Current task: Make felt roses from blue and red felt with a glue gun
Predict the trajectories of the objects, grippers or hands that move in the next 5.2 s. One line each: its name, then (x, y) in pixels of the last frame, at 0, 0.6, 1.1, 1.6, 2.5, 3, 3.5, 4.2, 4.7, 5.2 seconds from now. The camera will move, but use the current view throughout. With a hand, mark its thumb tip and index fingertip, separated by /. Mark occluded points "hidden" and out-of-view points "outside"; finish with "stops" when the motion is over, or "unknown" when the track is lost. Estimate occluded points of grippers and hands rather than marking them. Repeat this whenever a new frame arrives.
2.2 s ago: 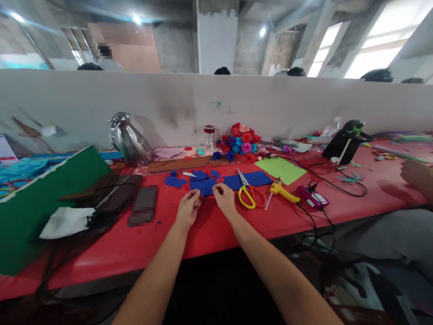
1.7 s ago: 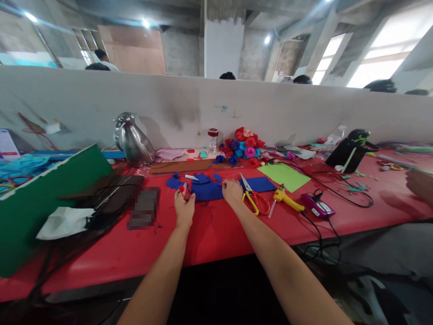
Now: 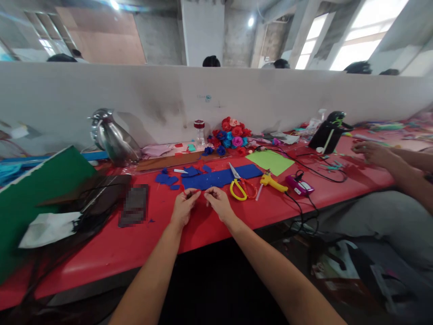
red felt rose on a stem: (194, 193) (193, 189) (200, 187) (200, 188) (200, 187) (200, 187) (193, 186) (189, 187) (188, 183) (193, 184)
yellow hot glue gun: (272, 182) (268, 181) (255, 187) (228, 204) (231, 201) (233, 200) (263, 174) (265, 183) stops
red felt petal: (203, 195) (210, 196) (211, 196) (211, 201) (210, 200) (212, 197) (209, 194) (207, 193) (208, 186) (204, 186)
left hand: (202, 193)/(198, 194) (207, 198)/(205, 198) (206, 198)/(208, 200) (207, 198)/(207, 200) (206, 198)/(208, 199) (206, 198)/(207, 199) (205, 195)/(205, 196) (204, 194)/(203, 195) (193, 187)/(194, 190) (196, 190)/(195, 197)
right hand: (205, 194)/(205, 196) (273, 187)/(271, 180) (247, 193)/(249, 198) (223, 210)/(231, 215) unknown

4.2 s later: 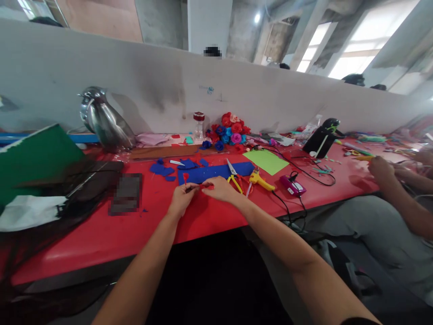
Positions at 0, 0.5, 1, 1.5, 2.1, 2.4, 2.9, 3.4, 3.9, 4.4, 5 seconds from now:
red felt rose on a stem: (186, 179) (186, 175) (191, 176) (197, 180) (197, 180) (197, 181) (199, 181) (198, 181) (200, 181) stops
left hand: (202, 187)/(200, 188) (190, 180)/(191, 182) (194, 182)/(192, 189) (198, 186)/(196, 192) (198, 186)/(195, 190) (198, 185)/(194, 191) (200, 185)/(197, 192) (200, 186)/(196, 192) (199, 186)/(195, 186) stops
right hand: (204, 191)/(200, 189) (208, 180)/(206, 183) (205, 177)/(204, 180) (203, 179)/(204, 181) (201, 178)/(202, 182) (202, 178)/(202, 183) (202, 178)/(202, 184) (203, 180)/(202, 183) (203, 185)/(202, 182) stops

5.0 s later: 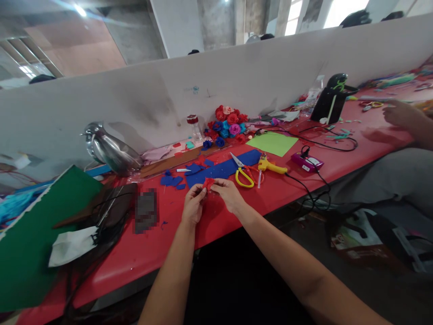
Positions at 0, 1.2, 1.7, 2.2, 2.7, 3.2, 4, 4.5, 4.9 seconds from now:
red felt rose on a stem: (208, 184) (204, 181) (203, 182) (201, 183) stops
right hand: (209, 187)/(207, 185) (204, 191)/(202, 195) (203, 193)/(201, 194) (203, 194)/(200, 195) (203, 194)/(200, 196) (203, 195)/(200, 196) stops

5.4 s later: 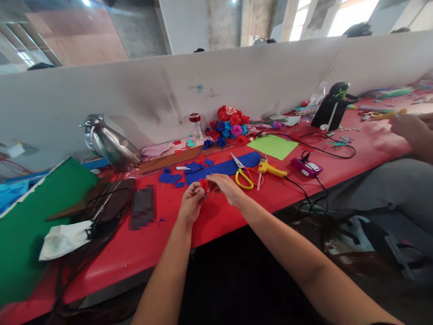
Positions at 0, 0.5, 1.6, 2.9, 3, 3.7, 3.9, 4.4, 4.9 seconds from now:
red felt rose on a stem: (204, 185) (206, 185) (205, 184) (214, 191) (213, 191) (210, 185) stops
left hand: (205, 190)/(200, 188) (205, 190)/(202, 189) (203, 187)/(201, 187) (214, 195)/(213, 196) (215, 196)/(214, 196) (209, 190)/(206, 189) stops
right hand: (206, 177)/(207, 185) (209, 181)/(208, 184) (211, 189)/(210, 190) (217, 186)/(218, 193) (217, 186)/(217, 192) (219, 183)/(218, 187) (214, 186)/(213, 186) (208, 190)/(210, 187) (232, 179)/(230, 178)

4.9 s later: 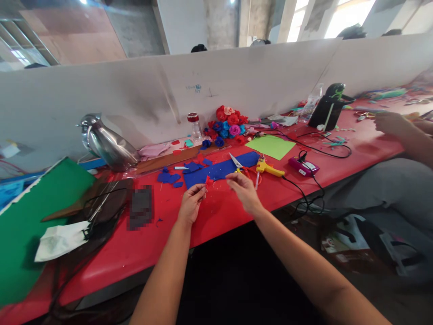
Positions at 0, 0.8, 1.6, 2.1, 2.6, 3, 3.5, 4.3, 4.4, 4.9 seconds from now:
red felt rose on a stem: (208, 182) (209, 184) (212, 182) (212, 183) (211, 183) (211, 182) (210, 182) (204, 178) (205, 179) (219, 191)
yellow hot glue gun: (269, 168) (269, 161) (235, 186) (231, 188) (232, 188) (231, 189) (230, 190) (269, 167) (273, 171) (273, 171)
left hand: (208, 189)/(205, 187) (211, 189)/(210, 189) (208, 189)/(209, 189) (207, 189)/(209, 189) (207, 188)/(208, 189) (207, 188)/(208, 189) (206, 188)/(207, 188) (202, 186)/(201, 187) (203, 186)/(202, 187) (215, 195)/(213, 196)
right hand: (230, 178)/(228, 177) (273, 170)/(271, 161) (229, 197)/(233, 196) (226, 195)/(227, 198) (228, 195)/(230, 200) (226, 195)/(231, 201) (227, 195)/(231, 201) (274, 173)/(269, 165) (265, 175)/(259, 167) (223, 181)/(220, 191)

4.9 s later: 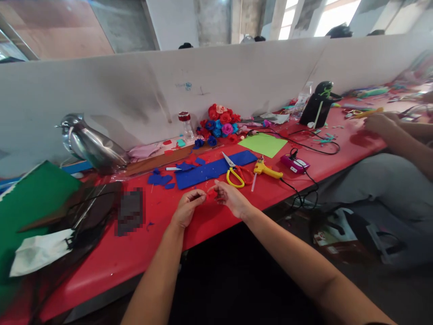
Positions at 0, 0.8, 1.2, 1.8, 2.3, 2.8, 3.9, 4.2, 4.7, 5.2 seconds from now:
left hand: (207, 197)/(205, 197) (209, 200)/(207, 199) (208, 200)/(206, 199) (207, 196)/(205, 194) (207, 193)/(206, 195) (207, 192)/(206, 195) (209, 193)/(211, 191) stops
right hand: (215, 182)/(212, 192) (211, 188)/(211, 191) (221, 179)/(218, 181) (211, 198)/(212, 194) (210, 195)/(213, 193) (209, 194)/(212, 193) (209, 191)/(211, 190) (209, 190)/(212, 190) (211, 191)/(212, 188) (211, 194)/(213, 190)

